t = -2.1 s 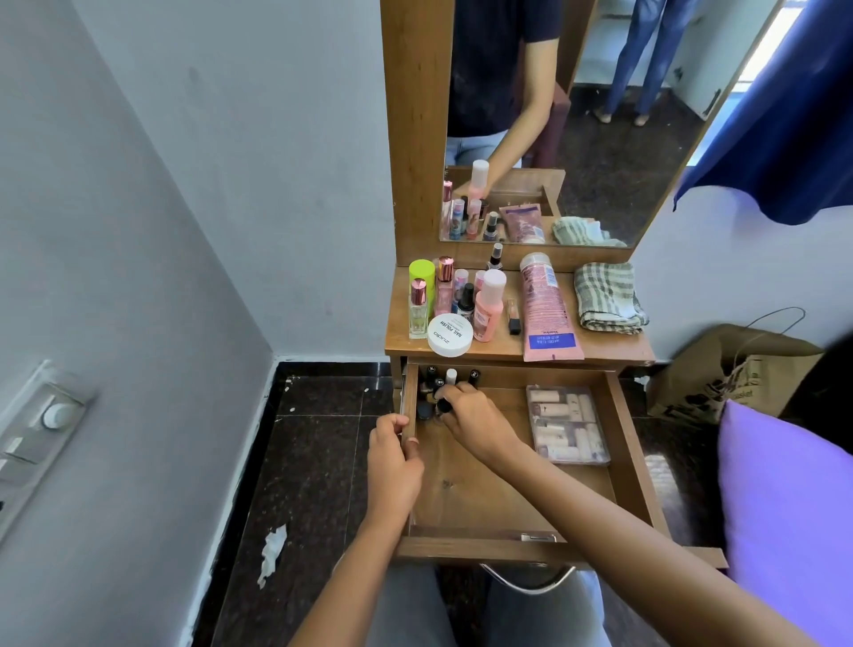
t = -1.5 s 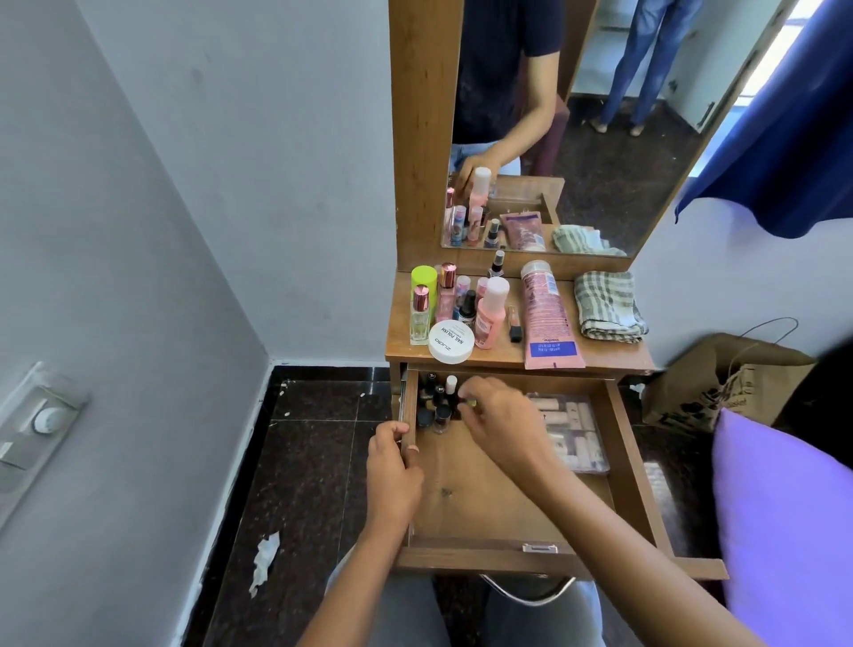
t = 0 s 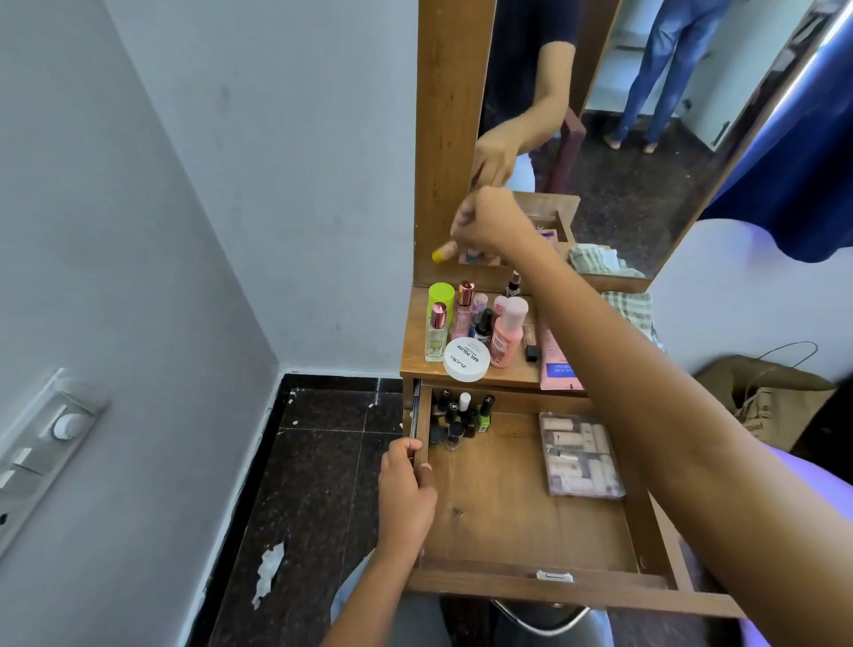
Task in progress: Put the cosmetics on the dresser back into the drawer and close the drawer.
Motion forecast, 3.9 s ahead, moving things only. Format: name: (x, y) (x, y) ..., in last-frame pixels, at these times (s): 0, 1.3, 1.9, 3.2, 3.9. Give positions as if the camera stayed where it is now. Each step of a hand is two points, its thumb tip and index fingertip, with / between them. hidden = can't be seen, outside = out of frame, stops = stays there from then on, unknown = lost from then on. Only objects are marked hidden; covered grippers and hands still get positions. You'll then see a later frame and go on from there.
pink lip balm with yellow base: (449, 249) (437, 452) (438, 456) stops
blue lip balm with purple cap: (480, 306) (480, 306) (480, 306) (481, 296) (465, 460)
right hand: (463, 232)/(459, 236) (436, 457)/(436, 452) (438, 464)/(440, 460) (481, 299)/(487, 286) (471, 457)/(473, 458)

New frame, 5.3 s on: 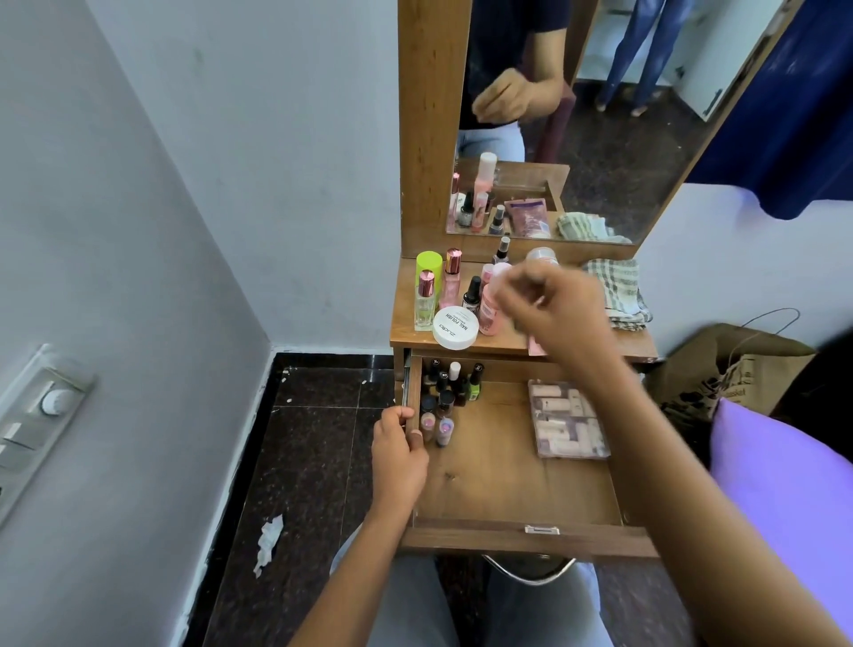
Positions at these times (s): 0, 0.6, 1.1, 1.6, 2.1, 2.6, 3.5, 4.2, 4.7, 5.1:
pink lip balm with red base: (486, 273) (487, 273) (505, 216) (477, 428) (462, 428) stops
small clear bottle with black cap: hidden hidden hidden hidden hidden hidden hidden (534, 266) (518, 377) (475, 406)
right hand: (495, 290)/(494, 294) (480, 265)/(502, 265) (507, 208)/(527, 202) (479, 437)/(478, 432) (456, 435)/(458, 433) (463, 430)/(462, 417) (514, 303)/(495, 288) (533, 284)/(526, 267) (517, 391)/(515, 376) (477, 419)/(474, 406)

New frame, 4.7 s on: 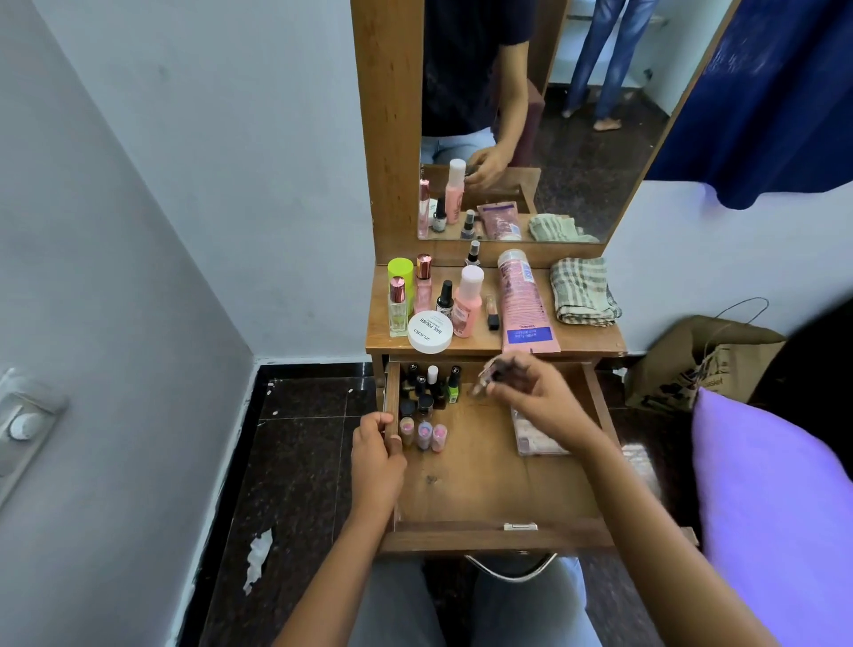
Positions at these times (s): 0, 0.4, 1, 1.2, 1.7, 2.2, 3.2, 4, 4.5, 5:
blue lip balm with purple cap: (424, 435) (424, 435) (424, 435) (424, 435) (424, 435) (424, 435) (424, 435) (433, 451) (423, 430) (424, 429)
small clear bottle with black cap: (490, 378) (453, 408) (444, 407) stops
right hand: (491, 392)/(488, 376) (456, 421)/(453, 409) (464, 420)/(459, 408) (463, 460)/(460, 439) (440, 447)/(449, 450) (435, 448)/(442, 446) (461, 451)/(456, 443) (433, 457)/(437, 445) (417, 431)/(421, 428) (422, 429)/(425, 426)

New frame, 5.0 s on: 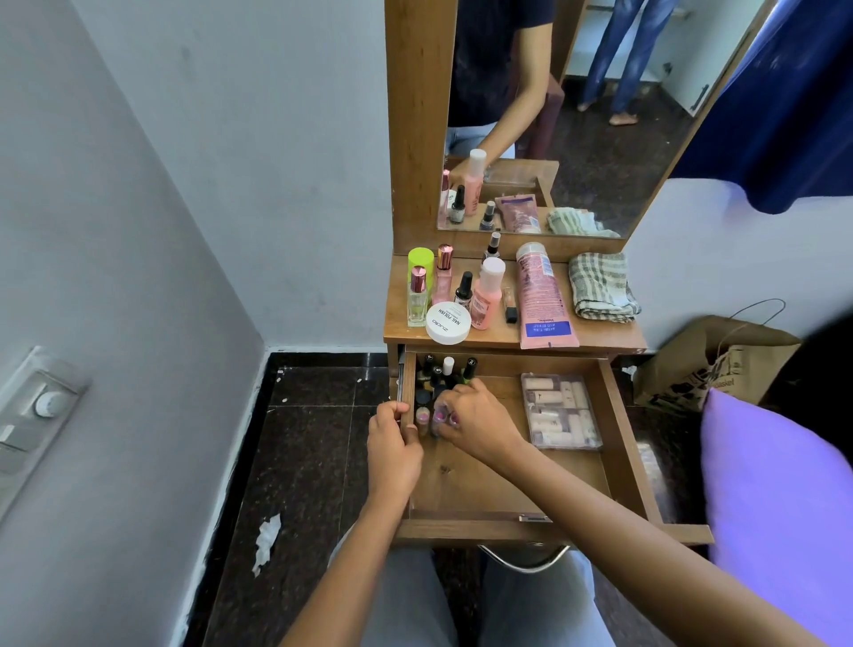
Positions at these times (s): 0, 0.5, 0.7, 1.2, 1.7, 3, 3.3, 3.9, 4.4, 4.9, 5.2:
beige makeup tube with square black cap: (510, 306) (510, 306) (510, 306) (509, 305) (526, 345) (480, 393) stops
right hand: (437, 419)/(440, 416) (478, 364)/(483, 355) (522, 297)/(530, 296) (516, 300)/(529, 296) (542, 353)/(531, 347) (480, 400)/(478, 389) (480, 402)/(479, 394) (478, 406)/(474, 392) (477, 409)/(478, 392) (534, 274)/(523, 267) (514, 251)/(484, 253)

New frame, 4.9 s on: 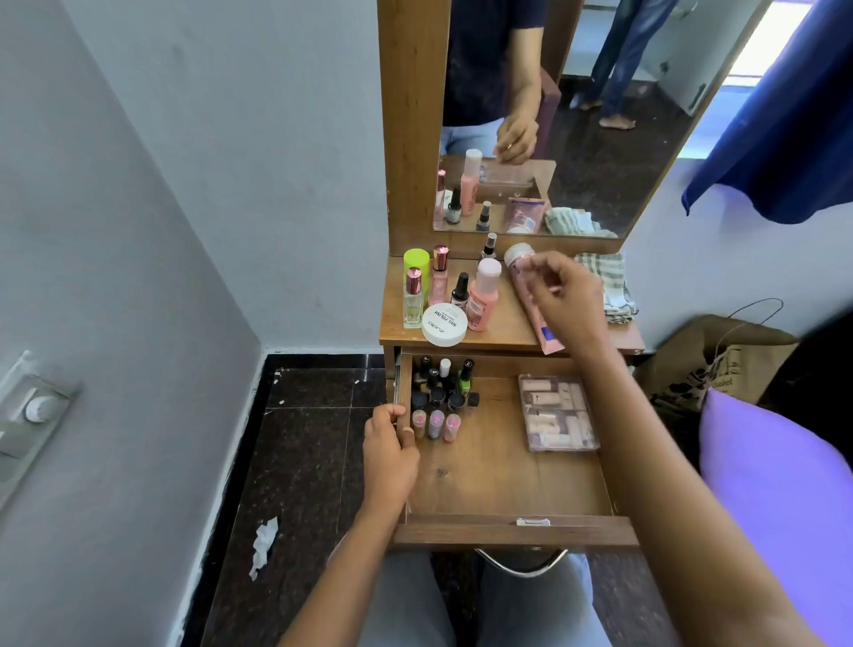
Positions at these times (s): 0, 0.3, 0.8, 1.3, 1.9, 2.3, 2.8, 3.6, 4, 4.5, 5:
nail polish bottle with tall black cap: (460, 292) (460, 292) (460, 292) (461, 289) (516, 239) (535, 355) (500, 389) (478, 432) (440, 448) (422, 448) (419, 447)
right hand: (530, 275)/(519, 268) (510, 252)/(480, 254) (504, 272)/(458, 273) (483, 272)/(463, 270) (539, 229)/(537, 219) (549, 343)/(547, 333) (514, 384)/(503, 376) (485, 429)/(478, 426) (446, 441)/(434, 438) (424, 435)/(413, 430) (421, 436)/(413, 436)

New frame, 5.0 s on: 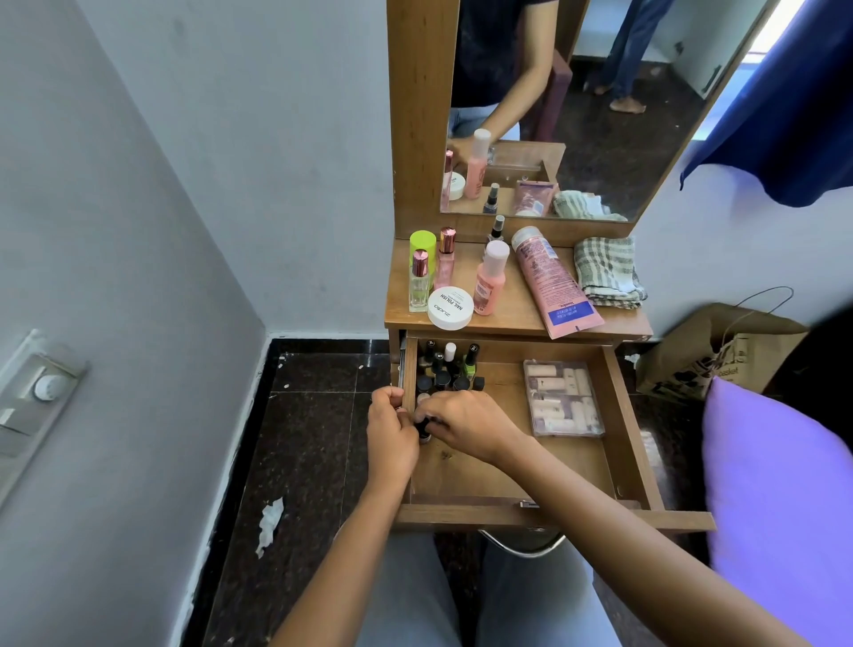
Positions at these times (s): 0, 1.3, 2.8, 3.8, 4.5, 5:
pink bottle with pale cap: (490, 279) (489, 278) (524, 363) (509, 391) (515, 395) (515, 395)
right hand: (426, 419)/(418, 419) (479, 300)/(501, 260) (501, 396)/(525, 380) (510, 411)/(518, 401) (522, 371)/(545, 384) (559, 322)/(552, 334)

